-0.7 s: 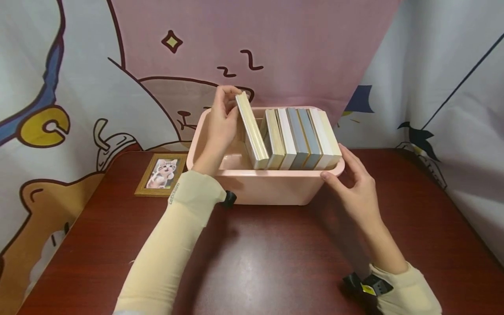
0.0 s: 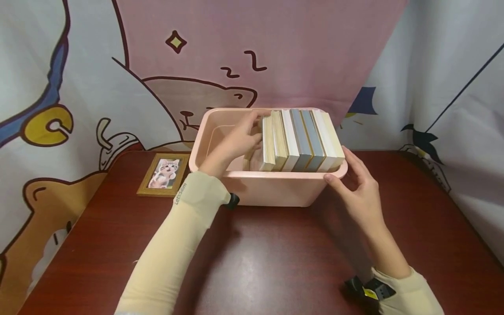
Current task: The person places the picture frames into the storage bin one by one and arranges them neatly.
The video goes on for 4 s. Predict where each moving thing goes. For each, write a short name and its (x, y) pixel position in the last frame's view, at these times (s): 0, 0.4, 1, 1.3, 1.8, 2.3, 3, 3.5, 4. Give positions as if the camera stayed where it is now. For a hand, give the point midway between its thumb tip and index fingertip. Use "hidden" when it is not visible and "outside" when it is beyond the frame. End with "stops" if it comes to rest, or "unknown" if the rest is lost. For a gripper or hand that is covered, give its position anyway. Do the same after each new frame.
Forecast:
brown wooden picture frame with cat photo: (164, 174) (164, 174) (164, 174) (164, 174) (163, 174) (157, 165) (163, 99) (235, 126) hidden
left hand: (271, 123) (262, 119) (163, 118) (151, 139) (157, 165) (148, 153) (149, 81) (225, 105) unknown

